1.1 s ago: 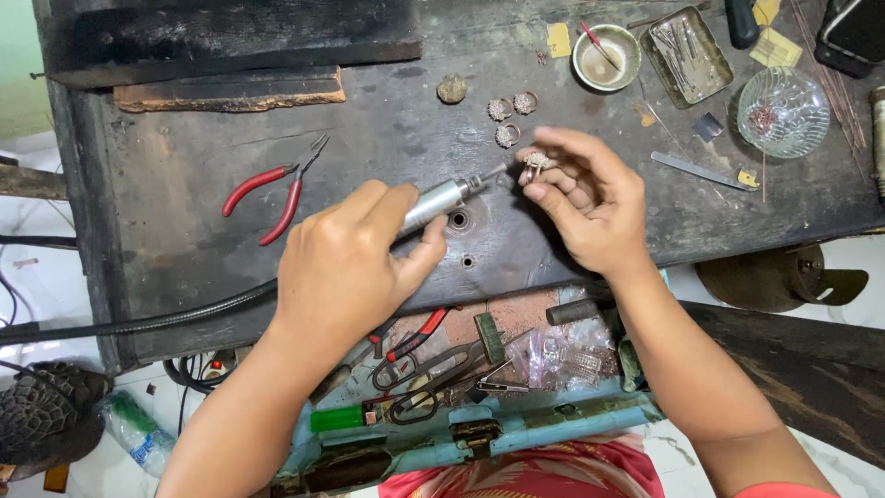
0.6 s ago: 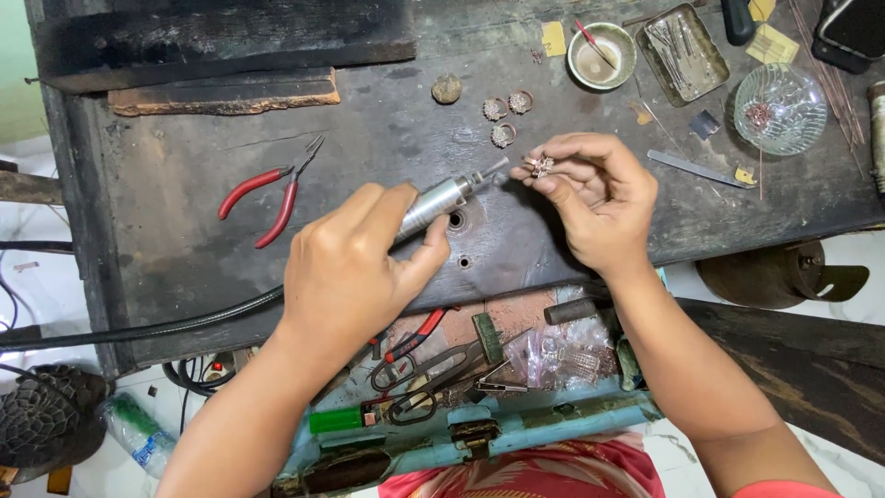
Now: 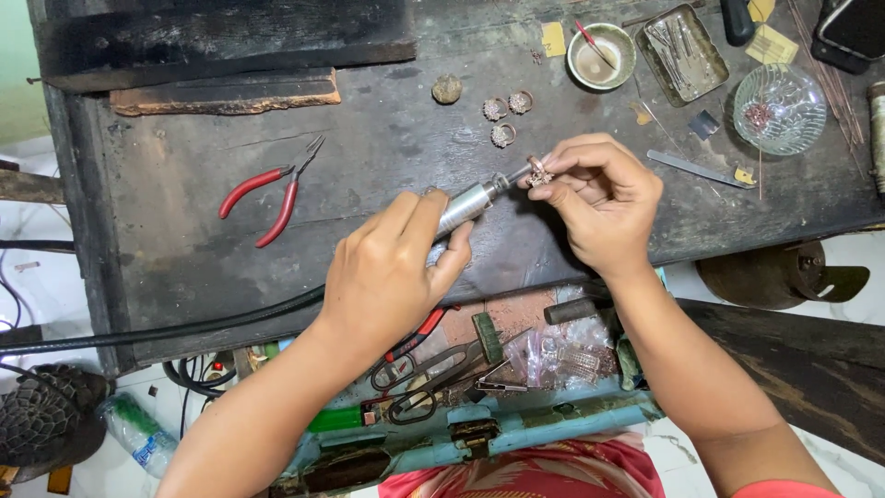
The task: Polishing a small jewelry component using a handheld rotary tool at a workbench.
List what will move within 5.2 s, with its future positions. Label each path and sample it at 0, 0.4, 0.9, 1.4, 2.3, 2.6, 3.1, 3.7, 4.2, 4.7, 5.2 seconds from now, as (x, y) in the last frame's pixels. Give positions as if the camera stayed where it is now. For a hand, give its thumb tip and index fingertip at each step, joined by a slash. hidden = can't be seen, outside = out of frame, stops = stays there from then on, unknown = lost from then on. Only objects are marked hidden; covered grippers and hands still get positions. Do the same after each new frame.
left hand: (461, 227)/(442, 206) (463, 227)/(448, 211) (462, 224)/(445, 212) (460, 221)/(442, 208) (457, 220)/(436, 212) (457, 224)/(436, 216) (442, 217)/(423, 205) (459, 226)/(439, 210) (454, 226)/(432, 215) (460, 226)/(440, 213) (461, 228)/(441, 213)

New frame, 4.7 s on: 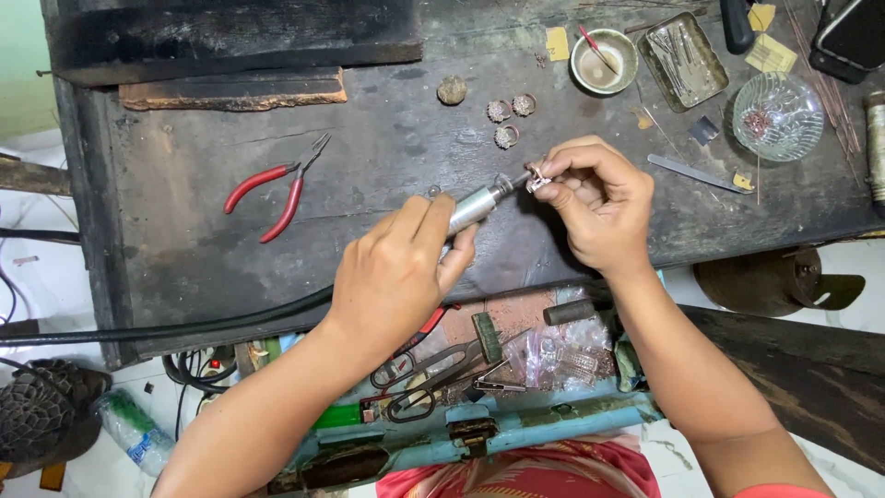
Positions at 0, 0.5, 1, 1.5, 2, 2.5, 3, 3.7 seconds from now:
silver rotary tool with black flexible shaft: (465, 212) (460, 214) (458, 208) (442, 201) (444, 206) (450, 220) (450, 218) (439, 215)
ornate rose-gold ring: (536, 178) (536, 179) (529, 179) (532, 168) (541, 169) (520, 185) (518, 184) (525, 182)
left hand: (463, 226)/(443, 212) (463, 228)/(444, 213) (461, 223)/(440, 208) (444, 218)/(423, 206) (445, 225)/(426, 207) (455, 239)/(436, 216) (457, 239)/(437, 218) (444, 234)/(427, 212)
right hand: (535, 182)/(546, 176) (536, 183)/(548, 180) (531, 185)/(541, 177) (528, 187)/(541, 158) (539, 172)/(539, 154) (520, 187)/(516, 173) (523, 188)/(512, 175) (520, 191)/(522, 168)

